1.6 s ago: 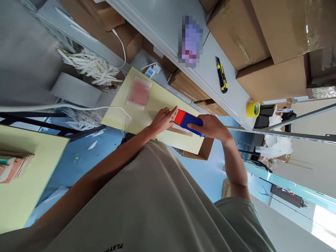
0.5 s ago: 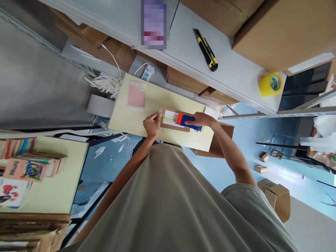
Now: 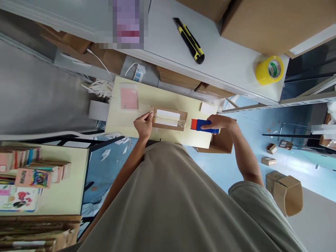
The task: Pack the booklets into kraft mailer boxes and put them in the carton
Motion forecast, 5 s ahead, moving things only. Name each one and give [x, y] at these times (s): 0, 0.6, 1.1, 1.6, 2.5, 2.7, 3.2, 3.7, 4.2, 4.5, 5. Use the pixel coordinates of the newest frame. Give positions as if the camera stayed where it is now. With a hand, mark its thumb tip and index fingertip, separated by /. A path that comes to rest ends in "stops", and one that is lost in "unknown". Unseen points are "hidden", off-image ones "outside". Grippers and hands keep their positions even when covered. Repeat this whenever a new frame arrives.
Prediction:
blue and orange tape dispenser: [203, 126] [193, 124] [205, 119] [236, 60] [226, 55] stops
kraft mailer box: [170, 119] [170, 119] [172, 118] [169, 121] [168, 117] [169, 116] [175, 121] [181, 119] [167, 117] [167, 118] [169, 108]
left hand: [151, 114]/[153, 113] [153, 111]/[153, 112] [165, 109]/[155, 97] [222, 97]/[238, 76] [155, 117]/[155, 117] [156, 114]/[155, 117] [156, 118]/[159, 118] [163, 121]/[166, 117] [147, 128]/[150, 127] [150, 118]/[151, 111] [148, 111]/[147, 103]
right hand: [200, 131]/[211, 132] [193, 126]/[197, 127] [202, 123]/[207, 122] [232, 76]/[233, 70] [181, 121]/[185, 119] [184, 117]/[185, 117] [195, 125]/[196, 123] [202, 128]/[203, 127] [178, 132]/[180, 134] [183, 123]/[184, 122] [184, 123]/[187, 117]

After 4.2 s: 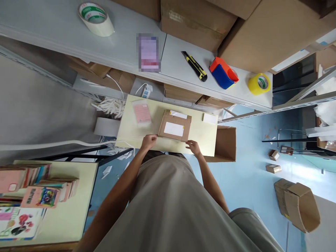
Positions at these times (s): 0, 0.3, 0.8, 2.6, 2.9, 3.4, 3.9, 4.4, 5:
kraft mailer box: [175, 127] [174, 128] [177, 118] [179, 123] [179, 123] [179, 123] [179, 123] [177, 124] [176, 125]
pink booklet in translucent sleeve: [142, 113] [142, 113] [142, 113] [133, 113] [160, 111] [180, 113] [180, 123] [178, 125] [175, 125]
left hand: [156, 138]/[159, 138] [159, 129]/[159, 122] [159, 122]/[157, 116] unknown
right hand: [186, 140]/[187, 142] [189, 132]/[189, 131] [192, 131]/[193, 126] [138, 114]/[144, 115] [165, 117]/[170, 118] [188, 110]/[184, 103] [185, 119]/[181, 118] [187, 121]/[182, 120] [187, 130]/[186, 128]

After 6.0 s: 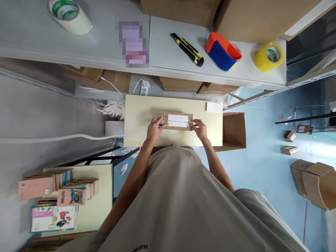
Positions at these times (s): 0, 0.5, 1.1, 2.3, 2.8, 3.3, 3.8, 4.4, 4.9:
blue and orange tape dispenser: [223, 52] [223, 52] [223, 52] [206, 81] [180, 106] [164, 122] [164, 130] [161, 137] [165, 146]
left hand: [165, 125]/[165, 116] [163, 122]/[164, 117] [161, 122]/[162, 116] [199, 97]/[195, 93] [172, 113]/[173, 109] [143, 121]/[150, 113] [131, 134]/[137, 128] [134, 137]/[142, 130] [150, 138]/[157, 141]
right hand: [191, 123]/[190, 122] [191, 121]/[190, 120] [185, 124]/[180, 118] [208, 88]/[209, 84] [175, 114]/[182, 111] [164, 133]/[171, 125] [162, 140]/[169, 129] [159, 146]/[167, 136] [164, 151]/[175, 149]

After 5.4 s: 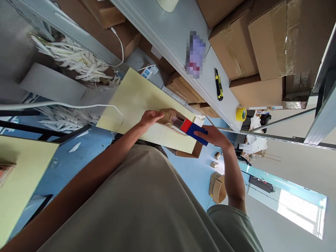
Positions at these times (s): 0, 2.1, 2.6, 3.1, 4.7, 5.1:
blue and orange tape dispenser: [194, 131] [179, 129] [186, 133] [182, 132] hidden [194, 140]
kraft mailer box: [173, 120] hidden [177, 130] [176, 129] [171, 128] [183, 130]
right hand: [192, 132]/[200, 137] [174, 128]/[184, 131] [182, 133]/[190, 136] [180, 133]/[184, 131] unknown

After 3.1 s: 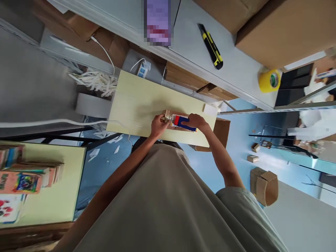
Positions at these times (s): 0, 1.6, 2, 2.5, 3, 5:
blue and orange tape dispenser: [184, 122] hidden [204, 130] [243, 80] [236, 68] [236, 68]
kraft mailer box: [176, 121] [175, 121] [184, 120] [204, 123] [194, 122] [179, 114]
left hand: [167, 121]/[166, 116] [162, 115]/[161, 115] [178, 115]/[166, 106] [236, 108]/[250, 91] [200, 109]/[194, 94] [171, 119]/[162, 109]

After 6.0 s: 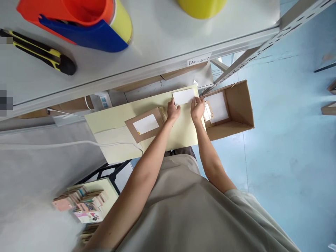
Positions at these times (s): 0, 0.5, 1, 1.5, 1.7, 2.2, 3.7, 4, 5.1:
white adhesive label: [184, 97] [184, 96] [192, 95] [201, 92] [203, 93] [211, 114] [123, 165] [100, 176] [62, 195]
left hand: [179, 106]/[178, 98] [175, 100]/[176, 98] [192, 106]/[192, 97] [199, 105]/[195, 92] [201, 104]/[196, 92] [199, 116]/[196, 97] [100, 193]/[105, 189] [80, 199]/[86, 195] [82, 153]/[83, 156]
right hand: [194, 100]/[194, 98] [196, 95]/[194, 98] [197, 87]/[195, 90] [209, 83]/[207, 92] [213, 86]/[210, 94] [221, 111]/[217, 116] [122, 167]/[139, 162] [95, 180]/[113, 173] [41, 215]/[67, 208]

